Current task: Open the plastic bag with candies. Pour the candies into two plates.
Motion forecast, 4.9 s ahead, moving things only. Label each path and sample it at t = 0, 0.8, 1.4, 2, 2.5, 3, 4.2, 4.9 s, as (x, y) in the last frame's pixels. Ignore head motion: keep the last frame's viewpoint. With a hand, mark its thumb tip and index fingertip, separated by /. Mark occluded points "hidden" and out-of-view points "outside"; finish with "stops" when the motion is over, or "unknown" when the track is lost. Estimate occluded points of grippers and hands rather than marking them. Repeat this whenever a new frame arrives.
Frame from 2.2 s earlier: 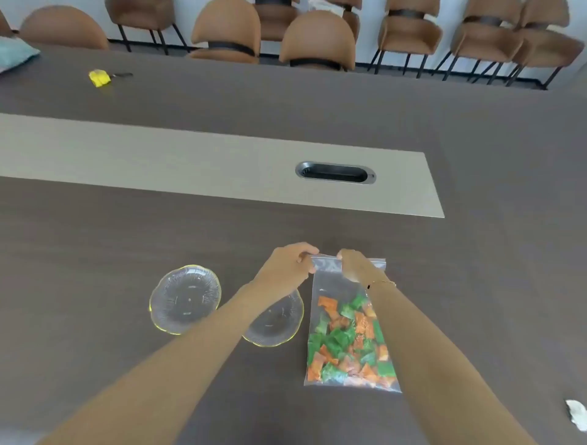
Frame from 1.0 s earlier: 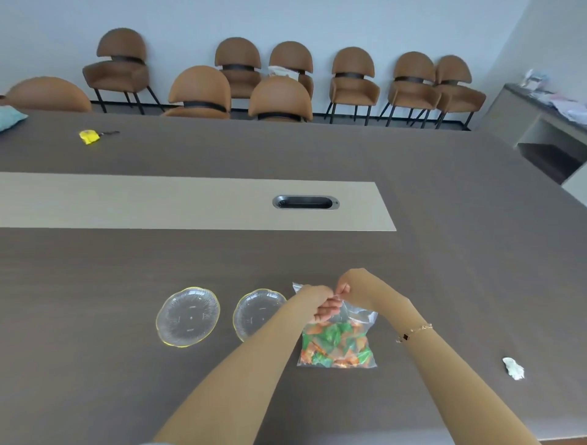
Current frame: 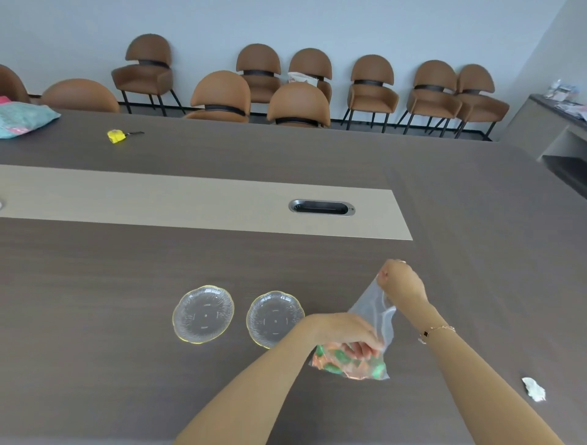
clear plastic zip bag: (362, 338) (344, 330) (338, 319) (292, 329) (288, 339) (280, 342) (282, 338) (285, 325)
left hand: (376, 342)/(373, 349) (329, 312)/(327, 311) (323, 300)/(323, 309) (299, 340)/(294, 343) (286, 344)/(287, 352) (273, 340)/(275, 347) (268, 352)/(277, 338) (281, 318)/(288, 315)
right hand: (393, 277)/(387, 281) (382, 286)/(371, 278) (346, 322)/(335, 320) (296, 309)/(300, 321) (274, 329)/(288, 336) (276, 327)/(283, 343) (281, 330)/(283, 336) (277, 311)/(282, 322)

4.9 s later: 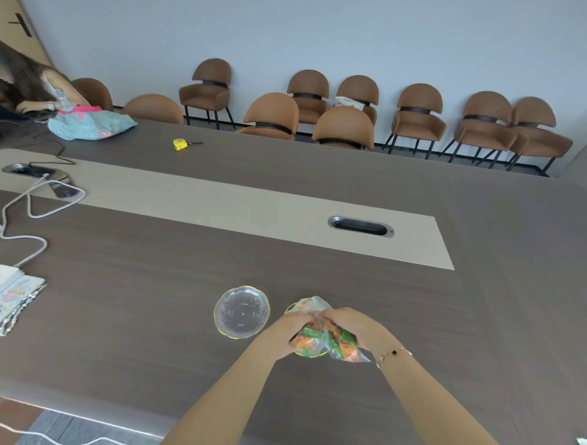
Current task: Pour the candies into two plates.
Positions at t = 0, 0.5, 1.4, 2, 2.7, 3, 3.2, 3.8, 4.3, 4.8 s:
clear plastic zip bag: (322, 331) (321, 321) (244, 320) (247, 314) (243, 307) (243, 306) (243, 300) (239, 292) (207, 252) (178, 288)
left hand: (320, 323)/(326, 321) (320, 310)/(320, 312) (227, 312)/(231, 315) (228, 299)/(227, 304) (227, 302)/(231, 302) (223, 283)/(227, 277) (238, 281)/(239, 273) (216, 268)/(219, 266) (180, 230)/(190, 222) (132, 306)/(154, 281)
right hand: (315, 316)/(318, 328) (318, 304)/(320, 317) (245, 307)/(248, 313) (248, 289)/(250, 300) (245, 294)/(247, 291) (247, 289)/(253, 285) (234, 269)/(249, 275) (253, 257)/(250, 264) (221, 227)/(223, 234) (170, 319)/(174, 303)

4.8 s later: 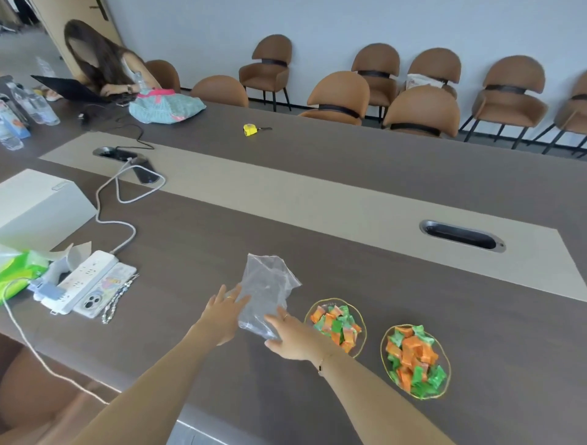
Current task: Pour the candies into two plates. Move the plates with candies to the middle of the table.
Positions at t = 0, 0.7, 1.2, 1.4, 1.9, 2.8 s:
clear plastic zip bag: (265, 294) (254, 301) (254, 301) (254, 301) (254, 301) hidden
gold-rimmed glass plate: (336, 328) (336, 328) (336, 329) (337, 326) (352, 252) (361, 215)
gold-rimmed glass plate: (415, 362) (415, 362) (411, 362) (409, 359) (422, 293) (415, 236)
left hand: (229, 316)/(248, 289) (299, 326)/(300, 319) (309, 338)/(303, 335) (317, 335)/(308, 330) (329, 262)/(326, 264) (344, 226)/(340, 227)
right hand: (271, 338)/(270, 317) (438, 363)/(431, 350) (448, 384)/(450, 385) (440, 385)/(442, 382) (449, 318)/(451, 315) (431, 250)/(434, 250)

